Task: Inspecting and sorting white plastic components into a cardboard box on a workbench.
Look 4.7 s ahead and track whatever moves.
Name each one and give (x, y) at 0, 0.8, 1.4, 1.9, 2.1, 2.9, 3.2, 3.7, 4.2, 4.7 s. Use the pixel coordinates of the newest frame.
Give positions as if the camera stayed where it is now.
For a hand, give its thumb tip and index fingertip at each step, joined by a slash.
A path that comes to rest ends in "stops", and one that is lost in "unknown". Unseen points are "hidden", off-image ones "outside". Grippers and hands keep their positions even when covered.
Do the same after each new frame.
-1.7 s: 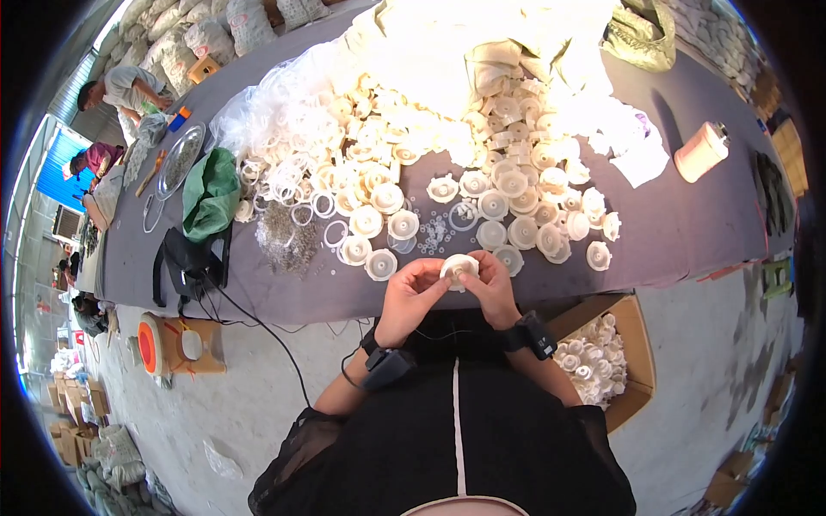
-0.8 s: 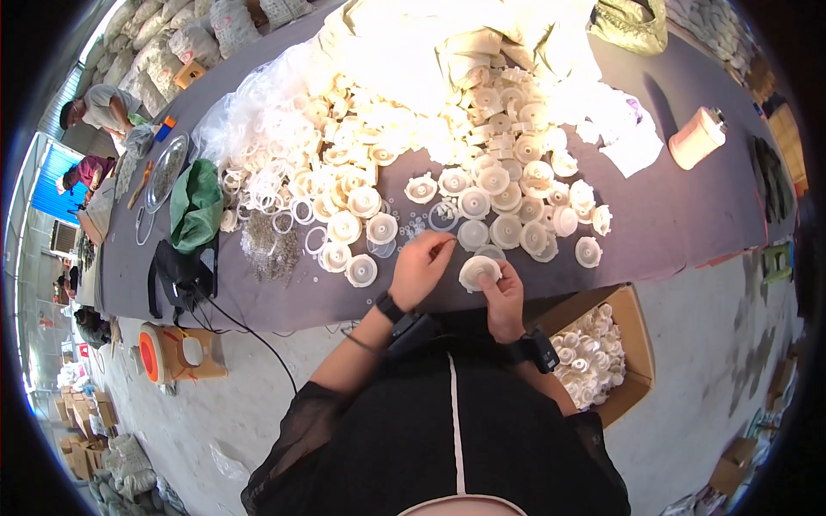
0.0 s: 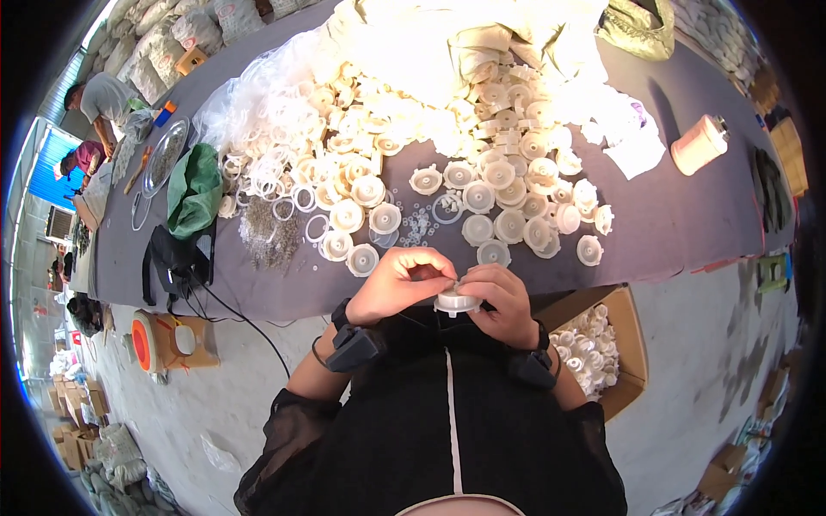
white plastic cap: (457, 302) (454, 299) (451, 301) (458, 299) (457, 304) (463, 262) (477, 203) stops
left hand: (447, 283)/(453, 278) (444, 277)/(450, 273) (443, 282)/(448, 282) (452, 310)/(463, 282) (447, 312)/(453, 292) (457, 260)/(461, 245) (454, 221)/(458, 203) (427, 219)/(427, 217) (438, 209)/(443, 198) (456, 265)/(462, 246)
right hand: (465, 299)/(466, 289) (462, 299)/(461, 288) (460, 302)/(455, 289) (463, 302)/(462, 287) (463, 304)/(463, 292) (479, 268)/(487, 252) (485, 276)/(486, 265) (442, 289)/(439, 279) (445, 283)/(444, 269) (464, 263)/(455, 253)

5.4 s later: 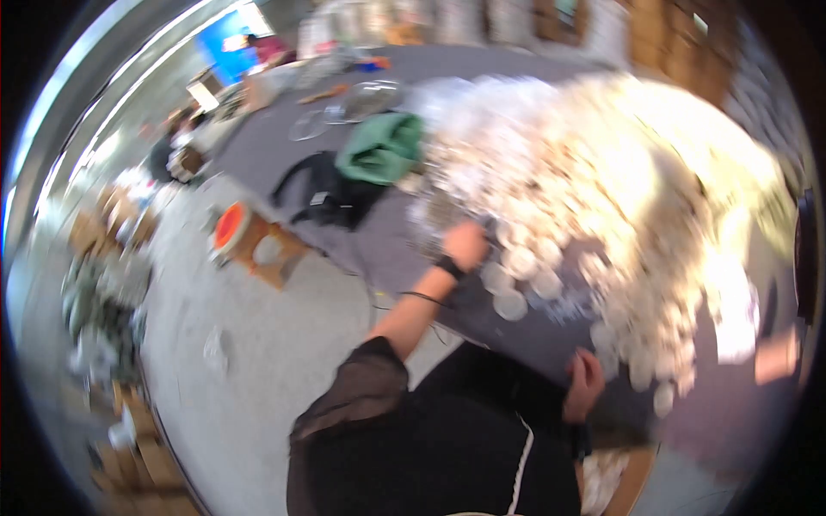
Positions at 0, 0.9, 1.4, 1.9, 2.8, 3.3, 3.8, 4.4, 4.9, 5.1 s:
white plastic cap: hidden hidden hidden hidden (570, 243) (586, 339) (575, 361) (577, 363) (580, 331) (585, 333)
left hand: (481, 247)/(480, 244) (570, 354)/(576, 349) (567, 350)/(577, 342) (555, 355)/(572, 335) (570, 253)/(577, 231) (579, 338)/(586, 325) (557, 361)/(586, 364) (565, 353)/(577, 344) (565, 329)/(564, 326) (567, 331)/(565, 327)
right hand: (578, 360)/(579, 352) (576, 362)/(580, 350) (585, 353)/(584, 348) (561, 362)/(565, 350) (572, 363)/(575, 356) (608, 332)/(612, 327) (602, 337)/(601, 333) (610, 339)/(610, 332) (593, 354)/(599, 345) (577, 352)/(581, 342)

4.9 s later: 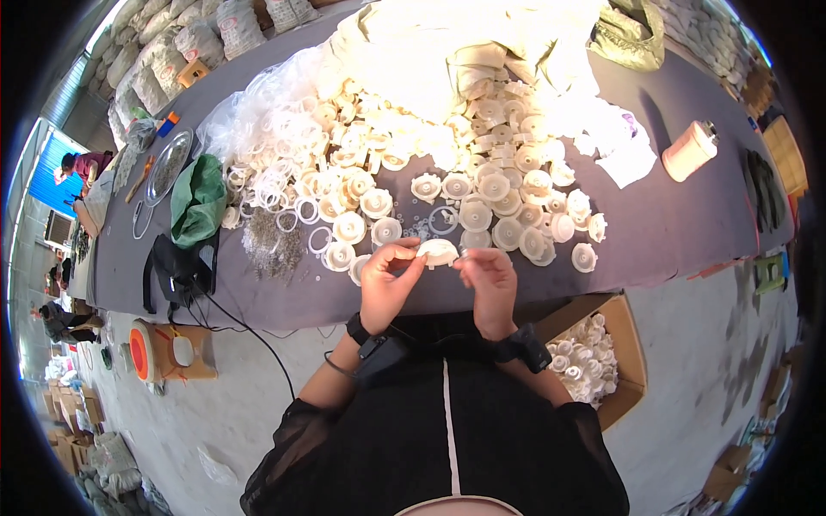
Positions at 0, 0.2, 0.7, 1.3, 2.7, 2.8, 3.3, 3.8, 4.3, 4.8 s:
white plastic cap: (438, 253) (445, 251) (448, 259) (457, 277) (450, 301) (452, 300) (452, 303) (455, 291) (452, 293) (456, 278)
left hand: (423, 260)/(420, 258) (425, 261)/(421, 259) (433, 274)/(427, 271) (441, 286)/(438, 284) (443, 282)/(447, 283) (440, 283)/(448, 284) (445, 317)/(451, 291) (439, 301)/(445, 288) (436, 309)/(454, 303) (437, 277)/(452, 270)
right hand: (466, 265)/(467, 253) (449, 273)/(446, 263) (451, 278)/(450, 266) (455, 280)/(459, 270) (457, 301)/(462, 288) (457, 303)/(462, 290) (461, 302)/(466, 293) (460, 297)/(467, 285) (459, 299)/(463, 290) (467, 289)/(462, 281)

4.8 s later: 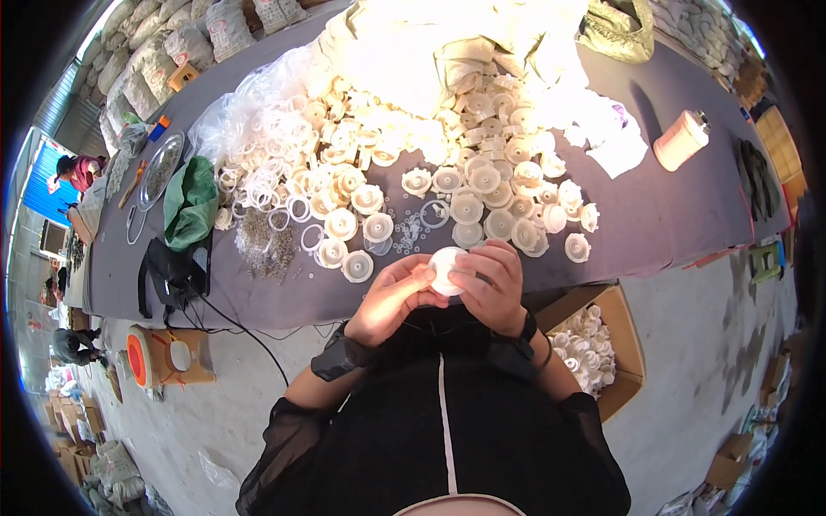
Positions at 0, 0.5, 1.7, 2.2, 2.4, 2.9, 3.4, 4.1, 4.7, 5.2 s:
white plastic cap: (448, 271) (447, 282) (439, 294) (451, 301) (453, 299) (461, 285) (498, 191) stops
left hand: (428, 270)/(443, 263) (431, 283)/(443, 282) (433, 287)/(432, 299) (436, 296)/(446, 299) (437, 295)/(448, 296) (456, 307)/(462, 284) (394, 246)/(396, 237) (415, 233)/(411, 230) (291, 267)/(288, 263) (245, 268)/(240, 263)
right hand: (459, 282)/(454, 273) (470, 262)/(453, 271) (453, 269)/(448, 289) (455, 266)/(450, 292) (463, 260)/(454, 283) (480, 249)/(473, 268) (516, 207)/(517, 196) (448, 273)/(438, 267) (452, 292)/(450, 301) (452, 275)/(436, 282)

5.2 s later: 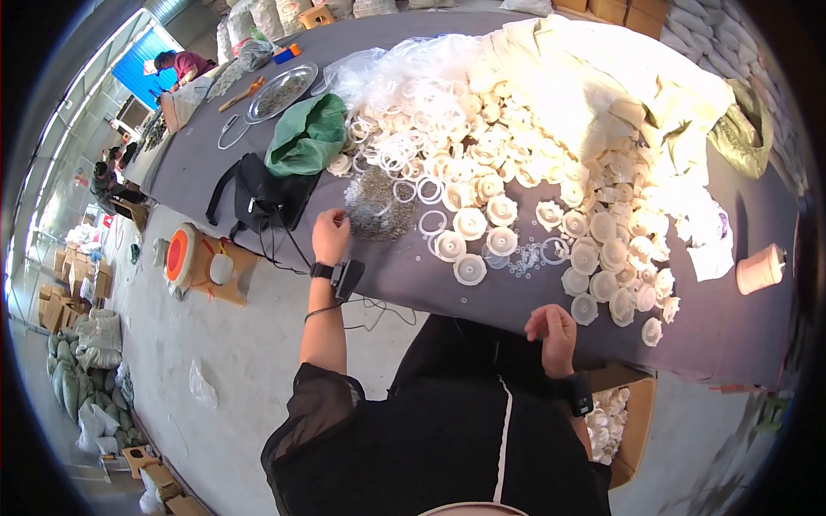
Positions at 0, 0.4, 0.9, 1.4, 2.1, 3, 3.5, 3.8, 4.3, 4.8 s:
small white plastic pin: hidden hidden hidden hidden hidden hidden (560, 290) (532, 299) (522, 298) (522, 301)
left hand: (345, 219)/(340, 212) (343, 197)/(344, 186) (408, 191)/(415, 180) (540, 234)/(546, 234) (533, 227)/(542, 227) (532, 226)/(533, 222) (559, 297)/(563, 292) (528, 303)/(535, 297) (422, 255)/(423, 246) (507, 302)/(516, 292)
right hand: (549, 312)/(532, 312) (578, 316)/(580, 331) (596, 305)/(586, 341) (626, 326)/(600, 376) (627, 321)/(608, 375) (570, 301)/(553, 303) (563, 293)/(552, 282) (541, 302)/(531, 295) (531, 300)/(526, 292) (528, 306)/(524, 298)

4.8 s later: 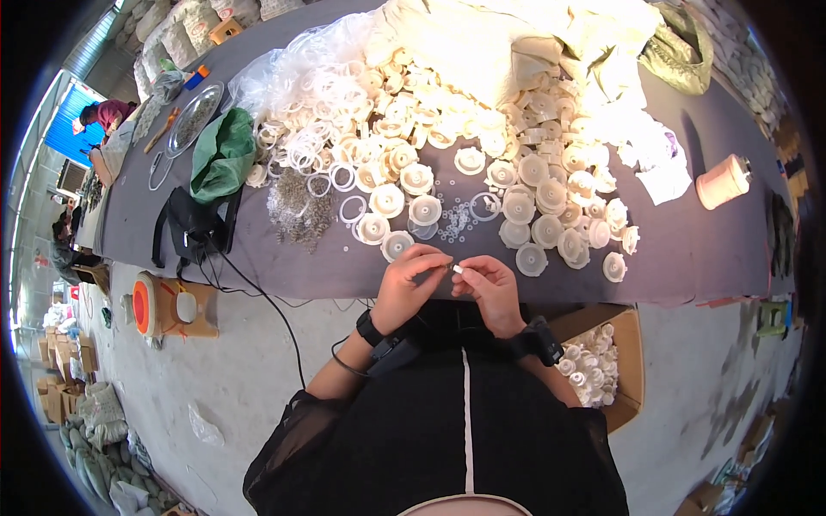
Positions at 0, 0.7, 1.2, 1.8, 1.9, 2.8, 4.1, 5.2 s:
white plastic cap: hidden hidden hidden (449, 160) (456, 184) (470, 233) (474, 245) (475, 260)
small white plastic pin: (458, 268) (459, 264) (476, 259) (481, 254) (481, 249) (482, 247) (472, 254) hidden
left hand: (442, 273)/(448, 260) (453, 268)/(456, 242) (440, 171)/(447, 154) (441, 172)/(444, 167) (441, 184)/(446, 182) (460, 242)/(465, 233) (463, 256)/(467, 239) (466, 268)/(467, 250)
right hand: (466, 271)/(460, 264) (462, 273)/(458, 264) (481, 263)/(476, 253) (485, 260)/(480, 252) (487, 255)/(481, 246) (490, 254)/(486, 244) (479, 263)/(478, 250) (475, 264)/(475, 251)

